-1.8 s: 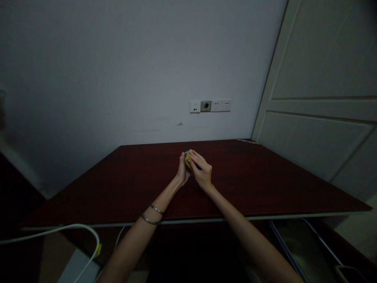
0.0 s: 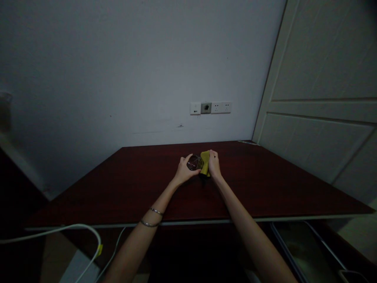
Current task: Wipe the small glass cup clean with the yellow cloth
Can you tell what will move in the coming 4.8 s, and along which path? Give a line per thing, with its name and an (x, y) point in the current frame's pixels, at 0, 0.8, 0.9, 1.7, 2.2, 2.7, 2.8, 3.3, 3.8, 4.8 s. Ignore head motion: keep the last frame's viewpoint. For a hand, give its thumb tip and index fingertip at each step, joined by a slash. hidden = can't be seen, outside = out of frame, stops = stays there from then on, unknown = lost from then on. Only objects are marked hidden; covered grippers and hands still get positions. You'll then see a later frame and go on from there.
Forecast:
left hand: (199, 171)/(193, 155) (200, 174)/(196, 157) (201, 177)/(198, 158) (195, 169)/(190, 153) (200, 166)/(190, 153) (199, 176)/(195, 160) (199, 178)/(195, 161) (196, 167)/(185, 152) (197, 170)/(188, 151) (200, 165)/(190, 150)
right hand: (211, 151)/(208, 151) (204, 151)/(197, 150) (203, 151)/(196, 153) (198, 149)/(197, 150) (203, 150)/(199, 153) (203, 149)/(195, 156) (204, 150)/(195, 156) (202, 150)/(195, 150) (203, 149)/(195, 153) (205, 149)/(199, 148)

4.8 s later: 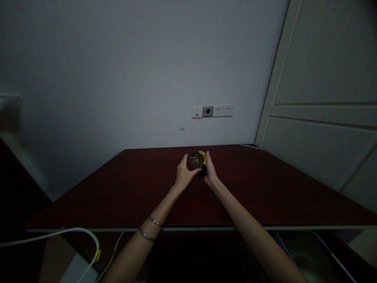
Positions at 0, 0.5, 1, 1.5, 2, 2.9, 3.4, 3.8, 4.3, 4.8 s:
small glass cup: (196, 160) (196, 166) (196, 164) (193, 163) (193, 163) (194, 159) (192, 160) (197, 165) (197, 169) (195, 163)
yellow and black cloth: (204, 163) (205, 166) (205, 165) (202, 163) (202, 164) (203, 161) (201, 163) (205, 163) (206, 169) (204, 171)
left hand: (201, 169)/(191, 154) (200, 176)/(193, 159) (198, 173)/(190, 156) (200, 172)/(191, 157) (198, 169)/(193, 160) (193, 161)/(190, 154) (196, 166)/(190, 156) (200, 176)/(195, 158) (199, 182)/(196, 159) (199, 175)/(191, 155)
right hand: (206, 153)/(200, 152) (204, 153)/(197, 156) (204, 154)/(198, 156) (204, 154)/(199, 154) (204, 153)/(198, 154) (207, 153)/(203, 152) (203, 154)/(199, 151) (206, 151)/(197, 155) (203, 156)/(197, 160) (202, 156)/(196, 159)

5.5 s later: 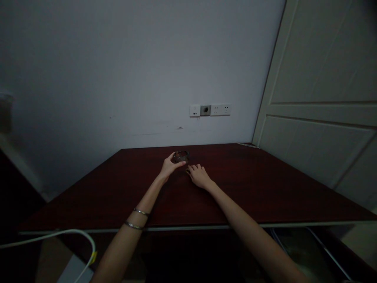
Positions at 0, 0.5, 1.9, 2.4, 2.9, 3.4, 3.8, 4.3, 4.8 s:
small glass cup: (181, 158) (184, 161) (235, 164) (233, 166) stops
left hand: (185, 163)/(179, 153) (186, 167)/(182, 154) (241, 174)/(233, 161) (238, 176)/(231, 164) (238, 176)/(231, 165) (236, 177)/(225, 158) (204, 158)/(199, 150) (173, 163)/(171, 160) (173, 164)/(171, 162)

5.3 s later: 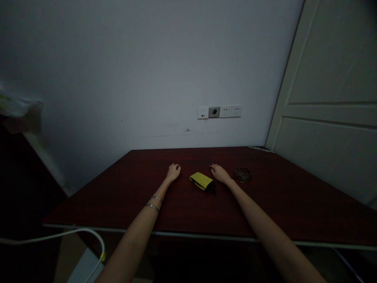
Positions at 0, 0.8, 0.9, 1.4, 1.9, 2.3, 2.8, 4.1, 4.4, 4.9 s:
small glass cup: (242, 175) (242, 175) (242, 175) (242, 175) (242, 175) (244, 174) (244, 172) (168, 169) (164, 171) (161, 172)
left hand: (180, 167)/(180, 166) (179, 168)/(180, 166) (180, 167)/(180, 164) (217, 168)/(212, 160) (240, 179)/(229, 167) (243, 181)/(237, 173) (243, 179)/(238, 172) (162, 176)/(166, 167) (158, 178)/(162, 168) (155, 179)/(160, 169)
right hand: (212, 170)/(210, 167) (213, 169)/(210, 164) (213, 166)/(210, 161) (240, 163)/(242, 147) (248, 179)/(249, 161) (248, 180)/(248, 163) (248, 178)/(248, 161) (167, 177)/(173, 160) (162, 178)/(169, 162) (160, 180)/(167, 163)

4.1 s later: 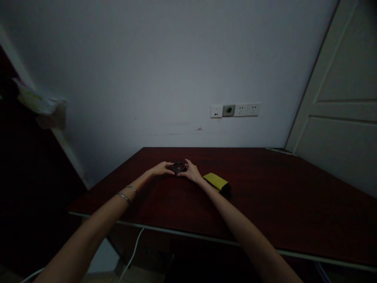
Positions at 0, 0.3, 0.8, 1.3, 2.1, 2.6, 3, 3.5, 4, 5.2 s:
yellow and black cloth: (217, 182) (217, 182) (217, 182) (217, 182) (217, 182) (212, 179) (212, 179) (208, 179) (193, 180) (170, 183)
left hand: (174, 174)/(178, 165) (170, 176)/(174, 166) (167, 177)/(171, 167) (166, 178)/(171, 168) (196, 171)/(200, 167) (203, 180)/(207, 176) (204, 179)/(206, 176) (205, 176)/(206, 171) (189, 179)/(195, 176) (152, 179)/(152, 176)
right hand: (179, 175)/(185, 158) (174, 177)/(181, 160) (171, 178)/(178, 161) (172, 178)/(179, 161) (209, 179)/(205, 172) (213, 186)/(207, 178) (211, 182)/(207, 173) (209, 181)/(203, 169) (205, 183)/(197, 174) (187, 177)/(189, 178)

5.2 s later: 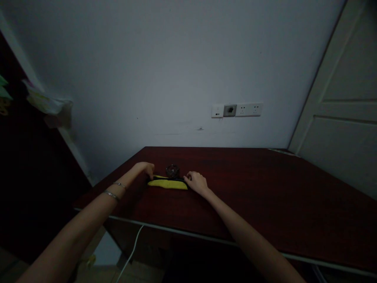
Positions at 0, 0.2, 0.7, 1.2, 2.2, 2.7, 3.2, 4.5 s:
yellow and black cloth: (168, 183) (167, 182) (167, 182) (167, 182) (167, 182) (168, 184) (169, 182) (173, 172)
left hand: (152, 178)/(152, 175) (164, 159)/(164, 156) (205, 175)/(206, 171) (212, 177)/(212, 172) (197, 170)/(200, 160) (159, 178)/(164, 169) (157, 182)/(157, 179) (167, 170)/(168, 164)
right hand: (186, 177)/(188, 178) (196, 173)/(196, 171) (216, 173)/(216, 169) (216, 173)/(216, 170) (203, 175)/(200, 172) (179, 185)/(182, 170) (183, 184)/(183, 180) (184, 163)/(180, 163)

